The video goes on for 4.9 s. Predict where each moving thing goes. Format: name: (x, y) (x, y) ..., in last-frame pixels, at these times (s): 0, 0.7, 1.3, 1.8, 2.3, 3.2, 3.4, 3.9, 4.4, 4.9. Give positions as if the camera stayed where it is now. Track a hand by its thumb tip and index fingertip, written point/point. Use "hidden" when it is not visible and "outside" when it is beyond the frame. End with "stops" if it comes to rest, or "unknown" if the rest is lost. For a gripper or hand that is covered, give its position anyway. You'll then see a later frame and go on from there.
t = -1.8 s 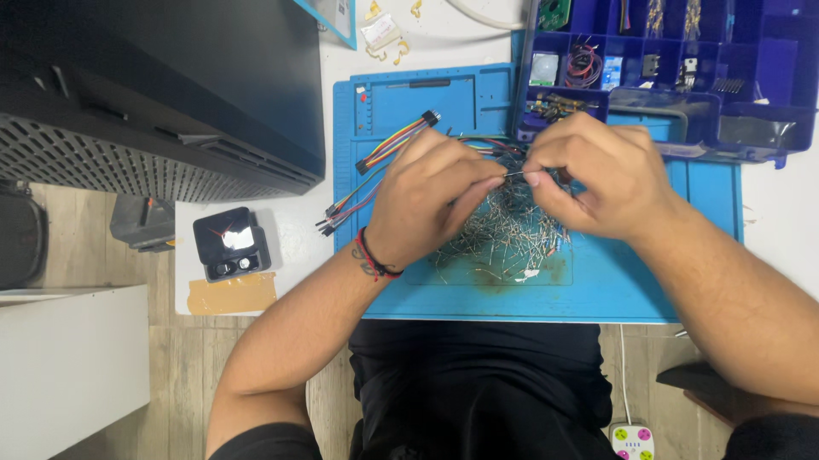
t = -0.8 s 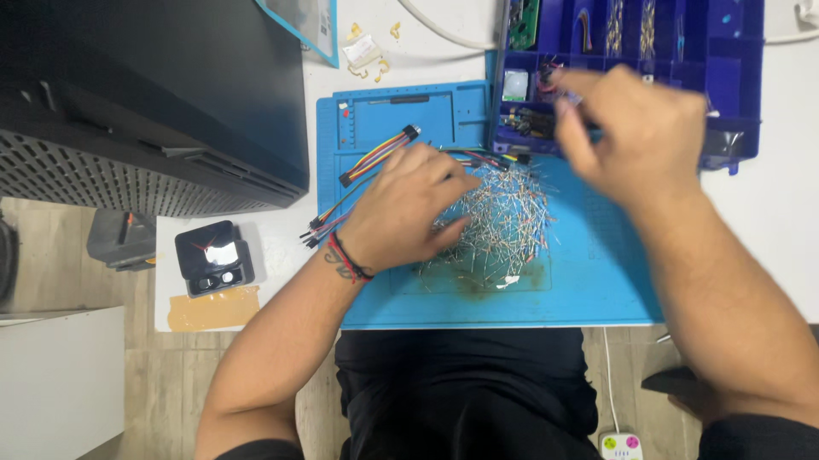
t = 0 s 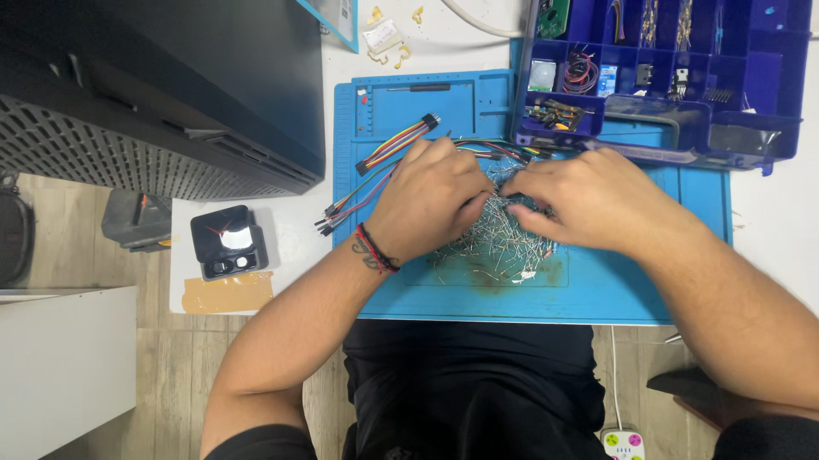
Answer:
left hand: (486, 194)/(474, 198) (499, 182)/(498, 174) (506, 184)/(506, 170) (501, 183)/(502, 179) (498, 178)/(502, 173) (511, 187)/(510, 171) (508, 185)/(501, 182) (512, 187)/(507, 176) (506, 191)/(510, 186) (508, 185)/(510, 177)
right hand: (513, 208)/(514, 195) (502, 206)/(518, 174) (510, 170)/(514, 178) (509, 173)/(512, 180) (524, 159)/(518, 171) (515, 170)/(519, 175) (515, 172)/(520, 177) (515, 175)/(518, 179) (515, 176)/(519, 175) (512, 170)/(517, 167)

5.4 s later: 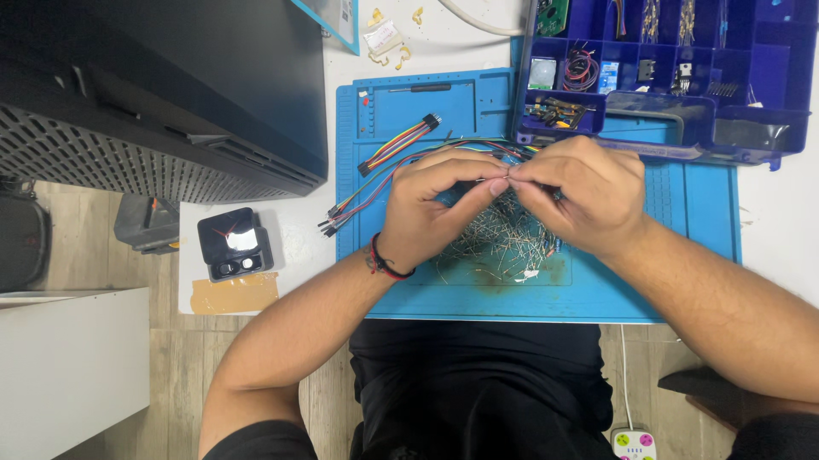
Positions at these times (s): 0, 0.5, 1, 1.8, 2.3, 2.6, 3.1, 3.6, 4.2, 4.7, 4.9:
small resistor with thin leads: (508, 178) (503, 177) (504, 180) (504, 184) (660, 19) outside hidden hidden hidden hidden hidden
pile of silver-leaded components: (500, 227) (500, 227) (500, 227) (500, 227) (500, 227) (500, 227) (500, 227) (500, 227) (464, 226) (461, 224) (486, 212)
left hand: (507, 180)/(510, 173) (498, 177)/(499, 176) (499, 180)/(502, 182) (496, 181)/(495, 182) (460, 154)/(460, 109) (435, 147)/(455, 99) (281, 133)/(372, 61) (275, 131)/(360, 66) (413, 187)/(411, 161) (374, 196)/(408, 186) (386, 200)/(404, 186)
right hand: (511, 165)/(511, 168) (512, 168)/(518, 174) (506, 178)/(512, 175) (516, 181)/(519, 182) (678, 24)/(687, 40) (696, 1)/(699, 0) (685, 11)/outside (510, 165)/(502, 139) (463, 268)/(456, 220) (451, 286)/(427, 229) (417, 303)/(401, 238)

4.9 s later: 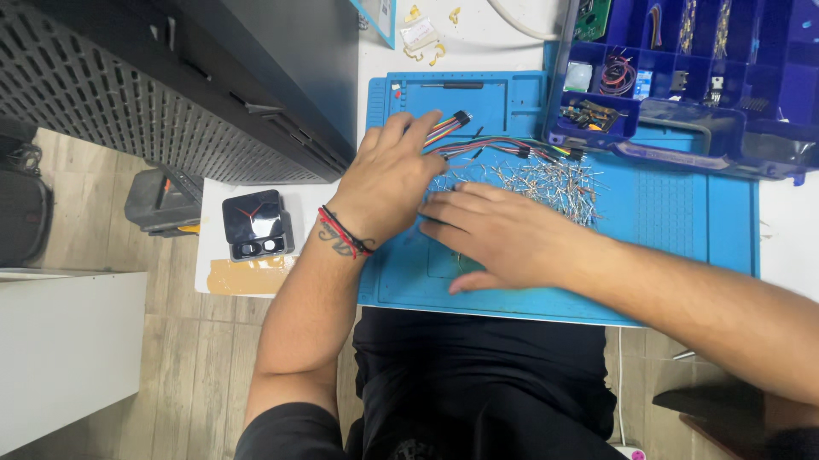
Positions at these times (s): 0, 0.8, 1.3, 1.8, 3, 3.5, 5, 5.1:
pile of silver-leaded components: (532, 199) (513, 219) (511, 218) (516, 220) (525, 206) (534, 204) (535, 217) (537, 216)
left hand: (413, 191)/(432, 179) (432, 171)/(439, 162) (432, 168)/(432, 158) (435, 154)/(433, 150) (445, 151)/(437, 153) (433, 161)/(437, 168) (487, 215)/(487, 177) (502, 247)/(522, 180)
right hand: (442, 294)/(428, 229) (485, 277)/(479, 212) (463, 266)/(458, 200) (461, 251)/(459, 190) (465, 308)/(454, 239) (449, 286)/(433, 226) (546, 272)/(564, 203) (529, 283)/(543, 214)

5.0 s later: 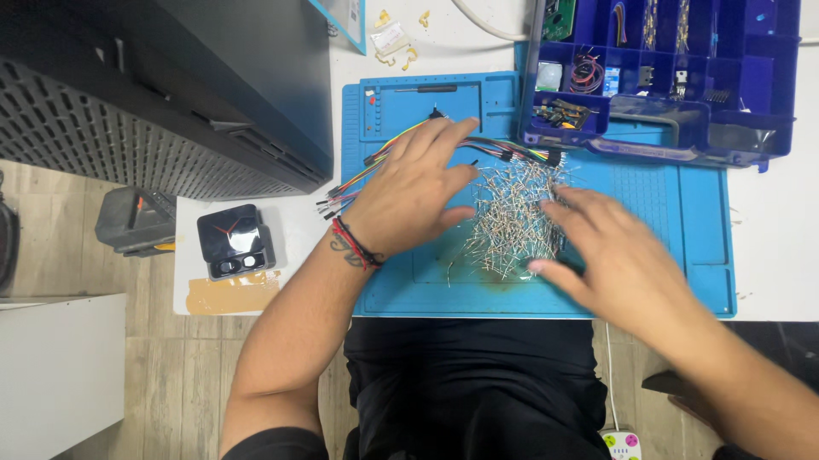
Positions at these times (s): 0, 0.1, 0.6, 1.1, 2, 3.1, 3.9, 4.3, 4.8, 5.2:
orange jumper wire: hidden hidden hidden (464, 166) (505, 169) (469, 172) (502, 193) (519, 165) (516, 181) (516, 186)
left hand: (468, 218)/(466, 180) (485, 249)/(501, 182) (475, 229)/(462, 198) (422, 158)/(418, 159) (475, 175)/(478, 169) (424, 118)/(435, 91) (510, 211)/(525, 194) (505, 174)/(526, 160) (505, 188)/(534, 179) (512, 187)/(520, 172)
right hand: (530, 272)/(543, 202) (513, 283)/(524, 215) (513, 211)/(517, 172) (508, 173)/(497, 162) (533, 162)/(523, 163) (508, 222)/(504, 224) (516, 176)/(501, 181) (527, 175)/(524, 179) (520, 176)/(519, 177) (519, 187)/(521, 186)

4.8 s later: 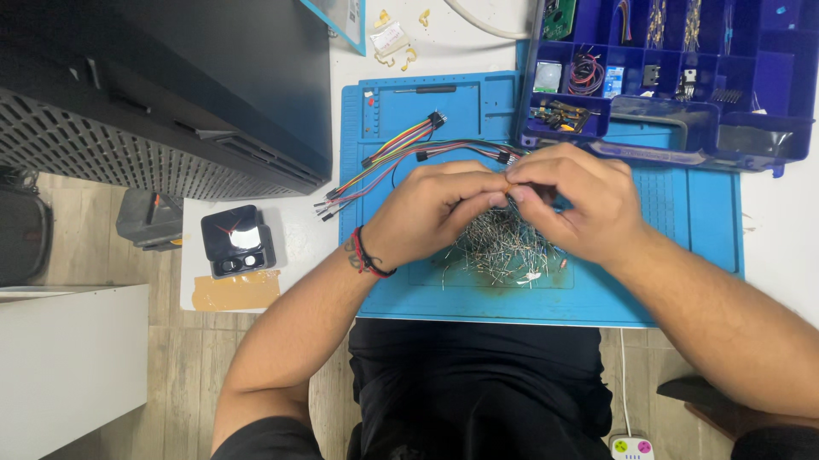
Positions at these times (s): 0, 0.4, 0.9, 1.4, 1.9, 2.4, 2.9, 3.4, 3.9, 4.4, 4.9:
orange jumper wire: (507, 187) (508, 191) (507, 184) (503, 181) (509, 177) (513, 173) (513, 177) (515, 176) (512, 176) (585, 98) hidden
left hand: (497, 193)/(525, 184) (503, 192)/(510, 177) (496, 180)/(511, 174) (497, 176)/(503, 173) (499, 174)/(505, 169) (499, 173)/(507, 168) (503, 178)/(510, 162) (509, 183)/(517, 154) (501, 177)/(511, 157) (495, 175)/(497, 155) (389, 108)/(395, 93)
right hand: (511, 182)/(510, 182) (512, 192)/(515, 190) (523, 174)/(523, 166) (521, 164)/(510, 161) (505, 193)/(518, 163) (519, 182)/(523, 164) (527, 164)/(524, 162) (539, 158)/(537, 162) (533, 165)/(537, 169) (608, 90)/(609, 90) (588, 74)/(577, 76)

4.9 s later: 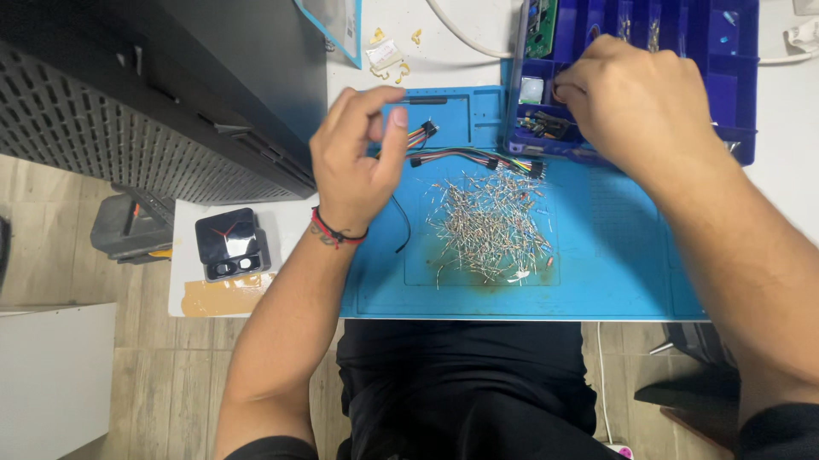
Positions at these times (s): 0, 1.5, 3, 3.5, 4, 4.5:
long multicolored jumper wire bundle: (454, 152) (454, 152) (477, 155) (477, 149) (471, 147) (460, 150)
left hand: (396, 110)/(401, 96) (427, 151)/(414, 94) (467, 175)/(470, 161) (458, 153)/(468, 154) (441, 150)/(455, 150) (429, 155)/(458, 143)
right hand: (569, 88)/(558, 90) (535, 144)/(629, 62) (553, 184)/(586, 199) (514, 264)/(558, 262) (512, 265)/(558, 255) (534, 192)/(532, 166)

